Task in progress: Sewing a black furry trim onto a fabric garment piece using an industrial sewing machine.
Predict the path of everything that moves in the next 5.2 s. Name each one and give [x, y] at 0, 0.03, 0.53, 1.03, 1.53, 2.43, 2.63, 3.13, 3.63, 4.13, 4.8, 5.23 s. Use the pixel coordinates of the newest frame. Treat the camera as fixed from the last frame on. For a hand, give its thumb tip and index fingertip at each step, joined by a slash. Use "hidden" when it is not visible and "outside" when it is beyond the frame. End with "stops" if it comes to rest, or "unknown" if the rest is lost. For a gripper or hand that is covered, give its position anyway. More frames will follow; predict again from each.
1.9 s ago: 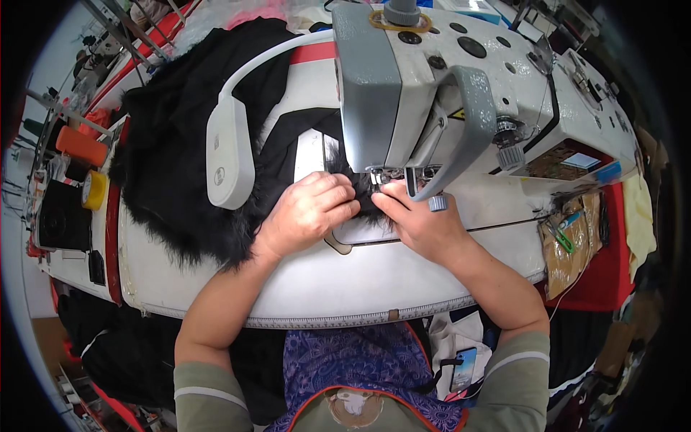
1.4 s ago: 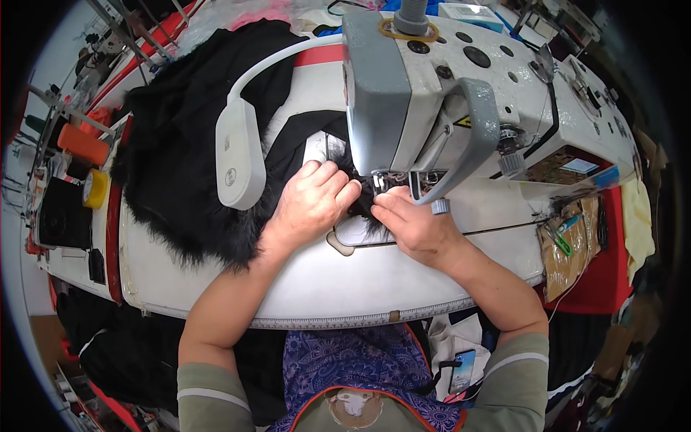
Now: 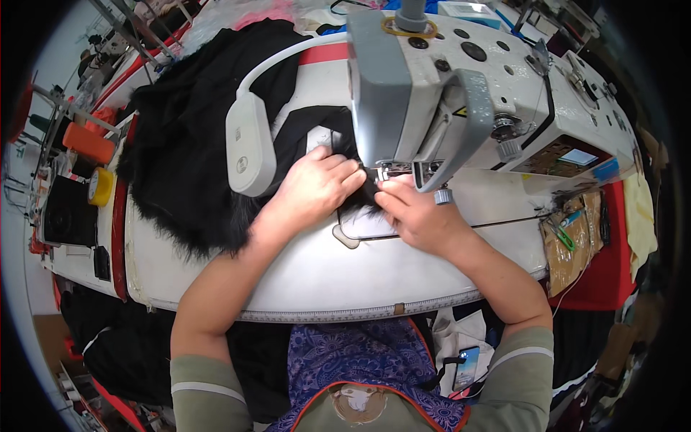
black garment with furry trim: [335, 121] [335, 121] [336, 124] [336, 124] [336, 124] [335, 127] [341, 172] [335, 137] stops
left hand: [353, 187]/[353, 180] [354, 188]/[355, 182] [342, 208]/[357, 196] [344, 205]/[355, 190] [352, 205]/[361, 192] [290, 106]/[294, 97] [350, 66]/[353, 63] [355, 187]/[341, 166] [343, 195]/[339, 180] [356, 201]/[361, 189] [355, 205]/[362, 189] [361, 207]/[367, 197]
right hand: [388, 222]/[378, 205] [391, 219]/[380, 203] [393, 221]/[379, 204] [397, 224]/[379, 201] [393, 226]/[377, 200] [395, 221]/[379, 201] [399, 223]/[382, 201] [392, 229]/[375, 212] [390, 229]/[374, 210] [404, 211]/[387, 196] [391, 197]/[389, 184] [395, 205]/[386, 195]

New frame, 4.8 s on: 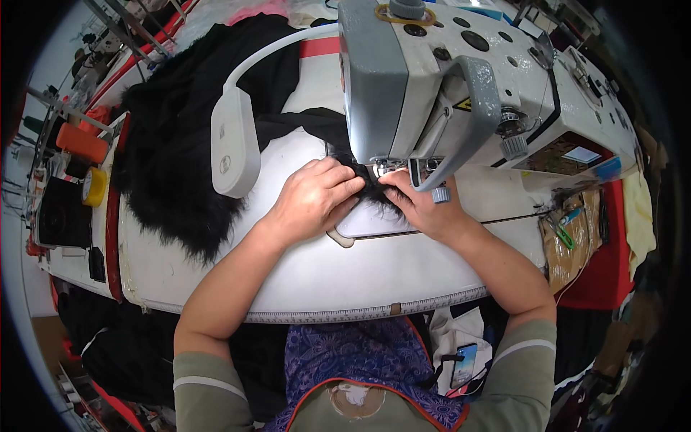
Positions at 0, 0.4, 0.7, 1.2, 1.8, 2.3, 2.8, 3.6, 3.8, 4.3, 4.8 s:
left hand: [350, 202]/[357, 185] [356, 204]/[362, 193] [354, 210]/[361, 203] [350, 199]/[358, 187] [351, 206]/[361, 192] [354, 218]/[366, 205] [352, 204]/[361, 193] [347, 222]/[358, 205] [350, 223]/[359, 213] [350, 221]/[353, 210] [354, 204]/[362, 190]
right hand: [387, 193]/[384, 180] [391, 202]/[382, 191] [397, 215]/[383, 203] [392, 218]/[381, 207] [387, 217]/[383, 203] [400, 221]/[385, 209] [404, 217]/[388, 205] [400, 223]/[381, 208] [399, 220]/[382, 202] [403, 234]/[396, 225] [394, 221]/[391, 207]

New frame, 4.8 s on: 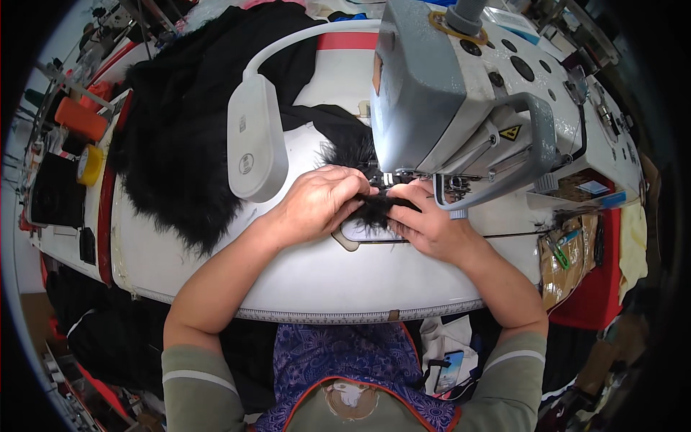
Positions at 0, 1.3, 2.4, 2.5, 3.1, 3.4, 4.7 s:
left hand: [359, 206]/[369, 193] [348, 233]/[357, 222] [349, 228]/[360, 216] [348, 227]/[359, 215] [347, 228]/[359, 217] [346, 225]/[370, 209] [359, 217]/[370, 203]
right hand: [397, 226]/[396, 212] [398, 240]/[387, 227] [403, 235]/[388, 221] [401, 236]/[387, 220] [402, 233]/[393, 220] [409, 227]/[407, 224] [390, 219]/[390, 211]

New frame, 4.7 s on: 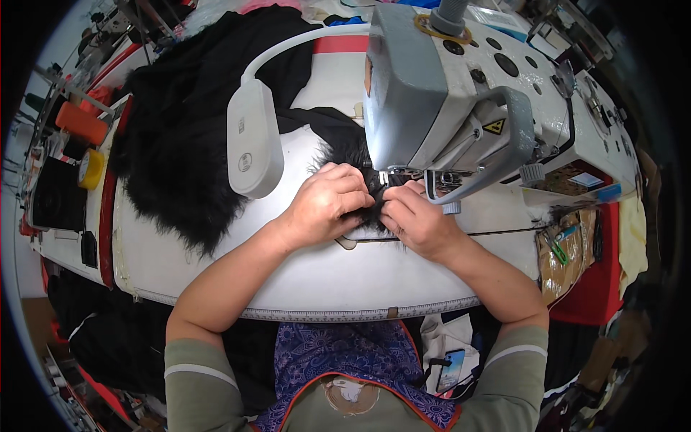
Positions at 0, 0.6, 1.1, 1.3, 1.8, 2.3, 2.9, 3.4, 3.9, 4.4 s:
left hand: [358, 216]/[368, 202] [346, 226]/[358, 215] [344, 211]/[355, 198] [340, 223]/[351, 211] [342, 224]/[347, 210] [347, 187]/[335, 159] [343, 215]/[354, 206] [348, 221]/[360, 212] [353, 222]/[362, 212] [356, 224]/[364, 212]
right hand: [389, 218]/[389, 210] [396, 231]/[385, 216] [393, 232]/[379, 206] [392, 231]/[378, 206] [392, 233]/[378, 206] [380, 228]/[378, 194] [380, 233]/[379, 197] [398, 233]/[388, 215] [394, 234]/[383, 217] [399, 233]/[391, 225]

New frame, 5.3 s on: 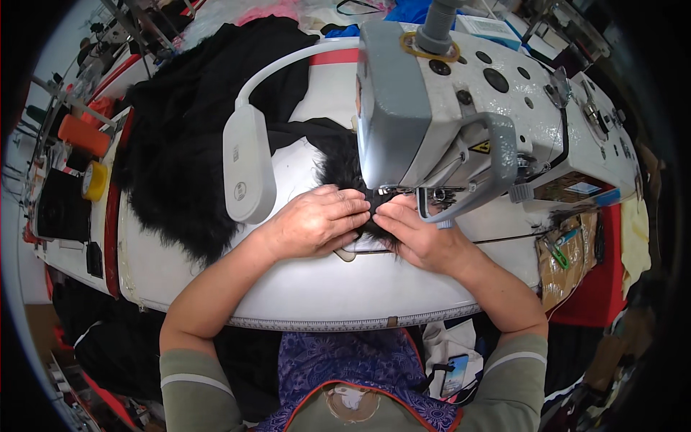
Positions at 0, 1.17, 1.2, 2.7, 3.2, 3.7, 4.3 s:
left hand: [352, 234]/[367, 216] [354, 215]/[362, 199] [354, 215]/[362, 199] [344, 217]/[361, 205] [348, 219]/[364, 206] [351, 233]/[359, 221] [354, 224]/[365, 213]
right hand: [393, 240]/[382, 217] [397, 230]/[390, 200] [397, 230]/[390, 200] [403, 217]/[389, 206] [398, 223]/[385, 210] [399, 248]/[383, 231] [399, 240]/[383, 226]

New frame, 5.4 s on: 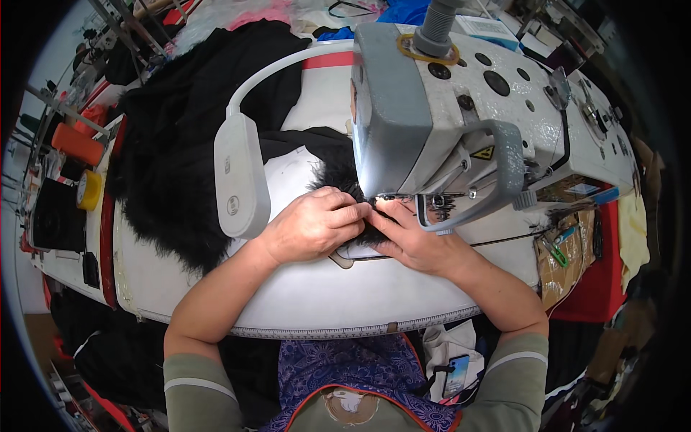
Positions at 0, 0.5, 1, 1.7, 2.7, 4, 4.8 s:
left hand: [349, 234]/[358, 223] [347, 231]/[354, 222] [345, 229]/[354, 220] [347, 233]/[351, 221] [351, 231]/[355, 221] [347, 228]/[363, 203] [348, 222]/[362, 198]
right hand: [385, 246]/[372, 214] [388, 247]/[382, 225] [389, 246]/[375, 227] [390, 241]/[379, 227] [392, 246]/[375, 226] [394, 228]/[386, 207] [394, 221]/[385, 200]

